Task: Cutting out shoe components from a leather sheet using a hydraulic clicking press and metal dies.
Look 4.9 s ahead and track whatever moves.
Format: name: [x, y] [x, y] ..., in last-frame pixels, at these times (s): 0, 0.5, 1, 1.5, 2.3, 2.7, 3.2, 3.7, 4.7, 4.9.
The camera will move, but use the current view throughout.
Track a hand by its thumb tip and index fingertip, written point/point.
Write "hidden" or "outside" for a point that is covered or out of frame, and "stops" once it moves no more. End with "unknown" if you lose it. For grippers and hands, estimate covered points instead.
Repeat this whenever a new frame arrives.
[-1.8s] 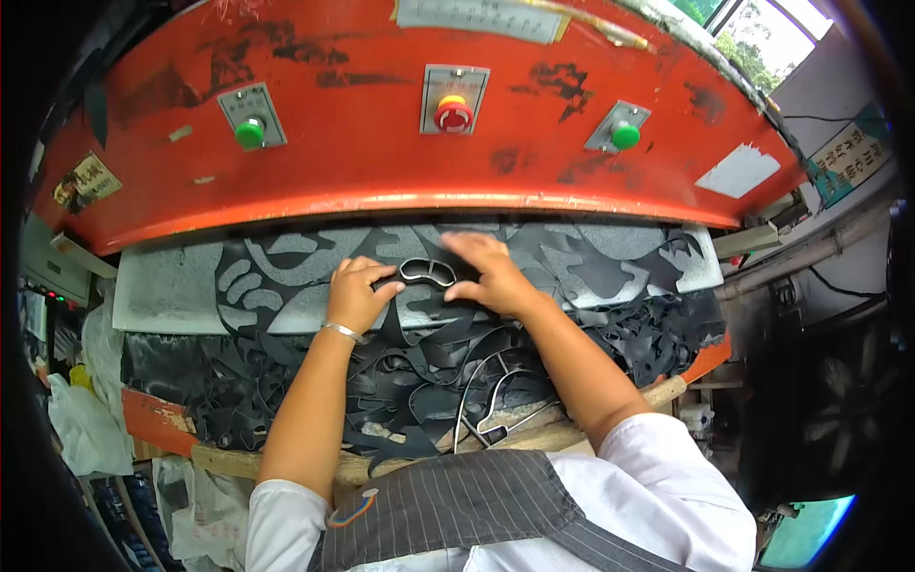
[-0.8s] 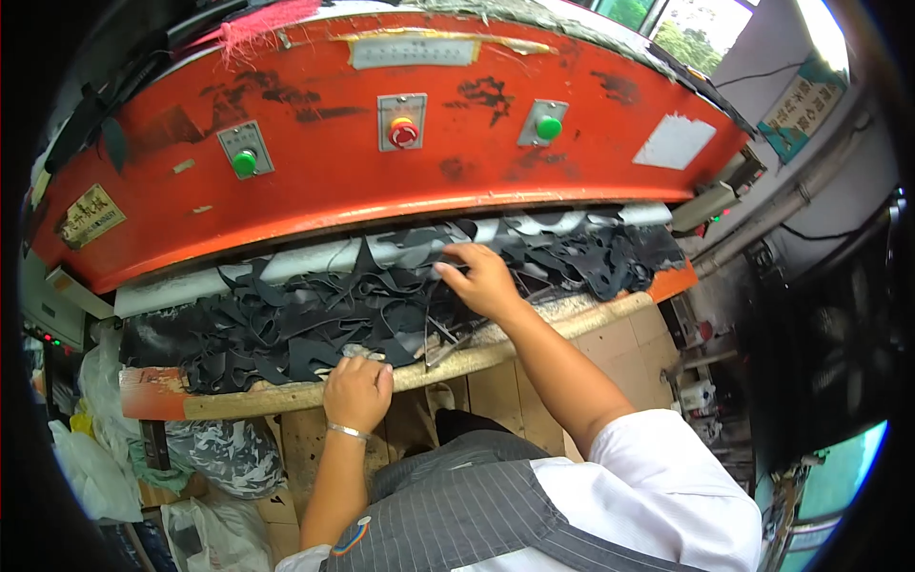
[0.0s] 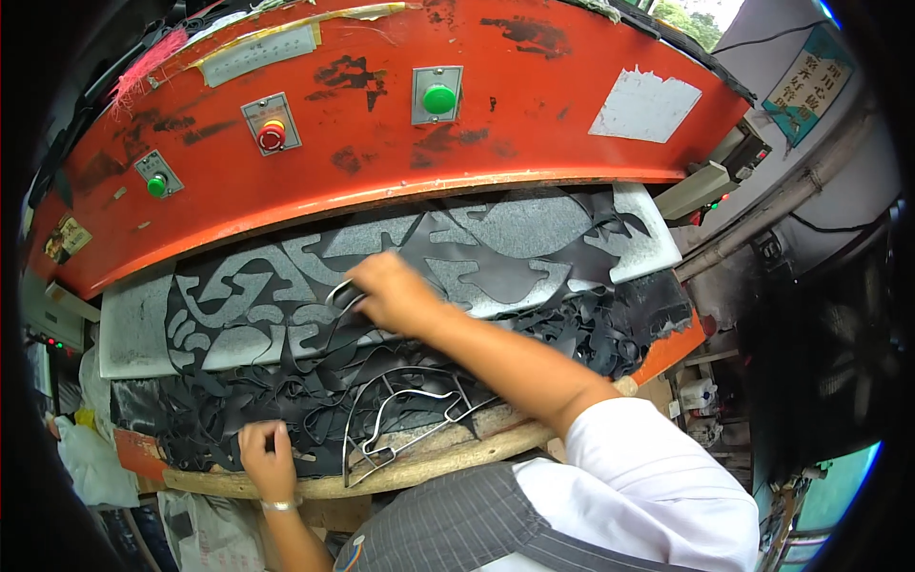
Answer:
small curved metal die: [345, 295] [423, 252] [422, 248] hidden hidden [406, 254] [496, 255] [494, 263] [518, 294] [518, 294]
sliding press table with white cutting board: [400, 336] [400, 336] [400, 336] [400, 336] [418, 338] [428, 340] [428, 340] [428, 340] [415, 342] [421, 331]
left hand: [283, 429]/[281, 432] [405, 277]/[395, 264] [406, 269]/[395, 262] [146, 238]/[157, 256] [475, 470]/[468, 451] [398, 289]/[385, 264] [402, 281]/[388, 254] [404, 285]/[389, 258] [504, 463]/[494, 447] [507, 453]/[491, 437]
right hand: [361, 309]/[351, 280] [441, 266]/[438, 230] [439, 260]/[438, 219] [461, 168]/[488, 151] [499, 448]/[492, 433] [418, 268]/[423, 223] [502, 265]/[509, 240] [490, 277]/[510, 255] [524, 458]/[520, 435] [521, 445]/[515, 424]

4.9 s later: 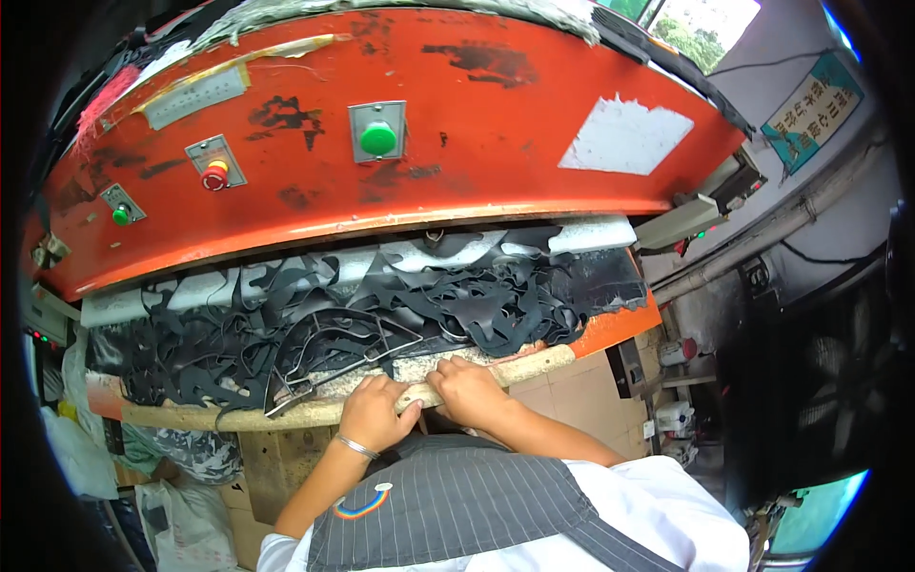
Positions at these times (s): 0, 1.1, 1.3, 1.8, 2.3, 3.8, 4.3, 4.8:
small curved metal die: [435, 236] [453, 235] [459, 238] [456, 236] hidden [453, 256] [518, 214] [515, 223]
stack of black cut leather pieces: hidden hidden hidden hidden hidden [444, 265] [393, 273] [361, 307]
left hand: [420, 406]/[406, 389] [431, 285]/[427, 260] [430, 287]/[426, 264] [247, 227]/[229, 205] [122, 237]/[93, 246] [450, 272]/[445, 250] [395, 268]/[388, 269] [359, 288]/[356, 292]
right hand: [442, 406]/[436, 381] [448, 268]/[459, 210] [451, 277]/[461, 214] [454, 270]/[479, 207] [413, 243]/[441, 232] [466, 274]/[461, 253] [517, 227]/[518, 206] [515, 248]/[524, 214]

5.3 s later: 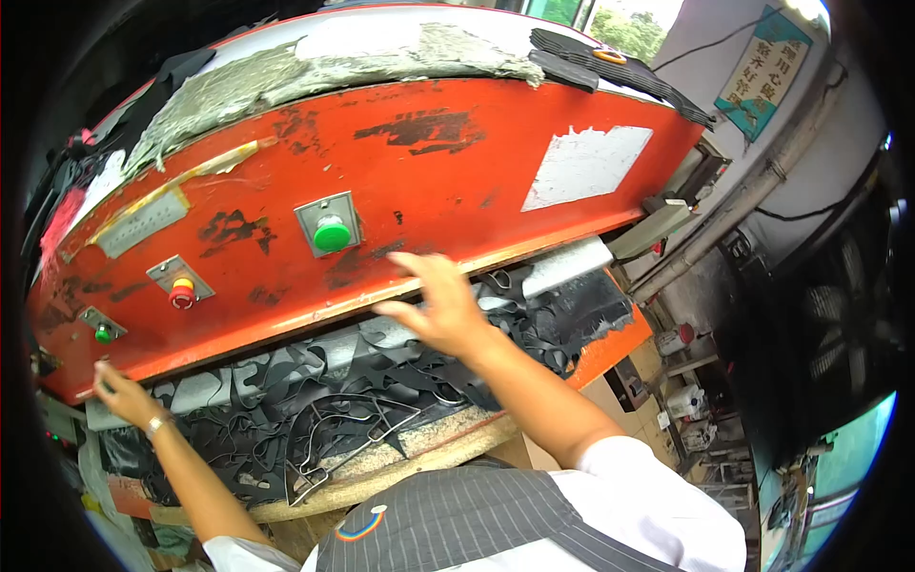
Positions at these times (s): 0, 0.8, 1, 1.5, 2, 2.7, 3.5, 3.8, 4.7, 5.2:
small curved metal die: [499, 280] [499, 280] [499, 280] [480, 266] [500, 254] [494, 251] hidden hidden [551, 240] [557, 251]
stack of black cut leather pieces: [383, 421] [424, 448] [421, 439] [443, 270] [445, 269] [194, 356] [292, 444] [422, 454] [489, 293] [493, 352]
sliding press table with white cutting board: [372, 375] [388, 366] [378, 366] [381, 371] [381, 371] [381, 371] [381, 371] [371, 365] [270, 399] [270, 399]
left hand: [105, 358]/[111, 357] [440, 446]/[427, 446] [441, 432]/[424, 432] [453, 274]/[439, 272] [454, 276]/[438, 273] [202, 335]/[205, 337] [310, 425]/[305, 431] [438, 450]/[431, 449] [500, 294]/[491, 291] [508, 350]/[497, 352]
right hand: [385, 307]/[402, 255] [471, 448]/[467, 423] [473, 445]/[471, 418] [482, 284]/[489, 266] [500, 269]/[509, 250] [494, 265]/[516, 234] [432, 405]/[445, 384] [480, 454]/[481, 419] [545, 239]/[548, 244] [554, 262]/[560, 245]

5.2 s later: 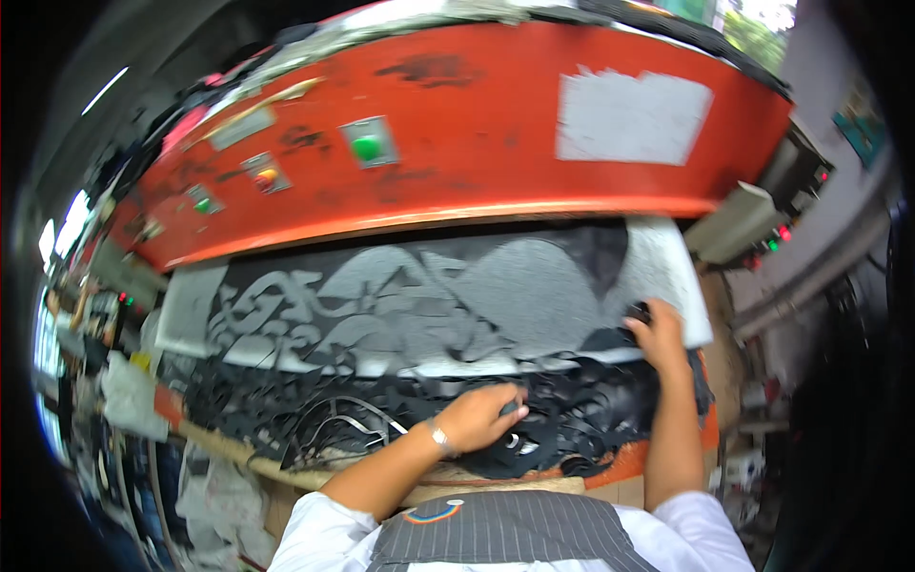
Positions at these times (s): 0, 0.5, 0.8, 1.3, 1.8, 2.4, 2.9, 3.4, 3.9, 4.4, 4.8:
small curved metal die: [639, 312] [458, 469] [399, 515] outside [262, 411] [307, 9] [322, 35] [322, 35] [322, 35] [322, 35] hidden
black leather sheet: [422, 300] [422, 300] [422, 300] [422, 300] [422, 300] [422, 300] [422, 300] [381, 299] [376, 290] [374, 280] [402, 287]
stack of black cut leather pieces: [510, 408] [416, 494] [371, 540] outside outside hidden hidden hidden hidden hidden hidden
left hand: [524, 413]/[516, 408] [447, 500]/[431, 476] [386, 541]/[372, 525] outside outside [197, 516]/[203, 507] [210, 302]/[215, 302] [241, 262]/[239, 267] [228, 280]/[221, 288] [214, 329]/[205, 337] [229, 326]/[222, 308]
right hand: [629, 324]/[645, 306] [458, 501]/[448, 480] [395, 545]/[386, 533] outside [276, 499]/[260, 465] [286, 25]/[302, 2] [362, 193]/[360, 178] [444, 312]/[477, 301] [459, 322]/[477, 324] [422, 392]/[439, 390] [609, 265]/[645, 270]

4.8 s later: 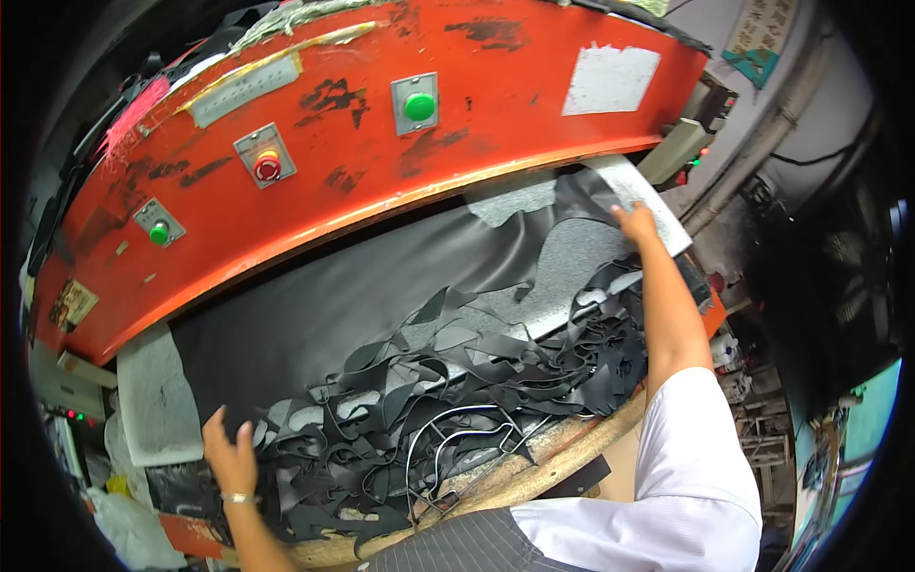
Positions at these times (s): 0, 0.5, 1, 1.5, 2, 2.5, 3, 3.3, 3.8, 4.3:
large arched metal die: [460, 450] [460, 450] [460, 450] [488, 461] [471, 447] [532, 544] [271, 387] [259, 399] [253, 387] [245, 391]
black leather sheet: [393, 300] [387, 310] [392, 316] [336, 356] [349, 346] [333, 351] [341, 359] stops
left hand: [243, 429]/[221, 410] [415, 419]/[397, 413] [446, 491]/[425, 450] [316, 503]/[313, 485] [207, 349]/[210, 361] [251, 376]/[229, 339] [235, 433]/[220, 406] [234, 439]/[222, 414] [217, 393]/[196, 363] [212, 396]/[187, 366]
right hand: [610, 208]/[634, 204] [628, 219]/[643, 219] [665, 237]/[677, 222] [456, 500]/[463, 469] [411, 484]/[445, 457] [492, 552]/[560, 517] [292, 450]/[267, 415] [290, 434]/[260, 410] [291, 414]/[286, 377] [285, 415]/[281, 380]

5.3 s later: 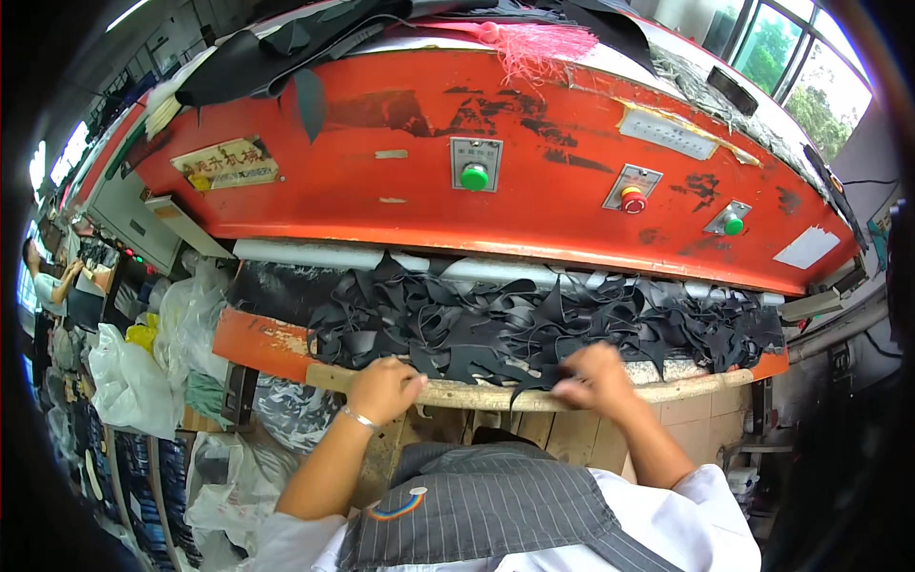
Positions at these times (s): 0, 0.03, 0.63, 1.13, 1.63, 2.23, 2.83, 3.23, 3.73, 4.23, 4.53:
large arched metal die: hidden hidden [460, 218] [438, 234] [526, 228] [503, 227] [503, 221] [508, 227] [508, 226] [504, 232] [565, 254]
sliding press table with white cutting board: [500, 307] [501, 314] [481, 296] [490, 318] stops
left hand: [425, 366]/[413, 370] [425, 378]/[413, 380] [424, 351]/[413, 355] [391, 272]/[381, 276] [433, 253]/[428, 230] [430, 237]/[428, 229] [428, 236]/[425, 230] [429, 236]/[427, 230] [429, 236]/[427, 228] [426, 243]/[422, 233] [477, 198]/[474, 198]
right hand: [582, 367]/[590, 339] [557, 398]/[564, 365] [519, 326]/[507, 312] [428, 243]/[430, 237] [561, 224]/[568, 225] [540, 220]/[546, 225] [548, 269]/[564, 236] [556, 275]/[568, 247] [555, 275]/[568, 246] [564, 272]/[584, 241] [753, 213]/[773, 213]

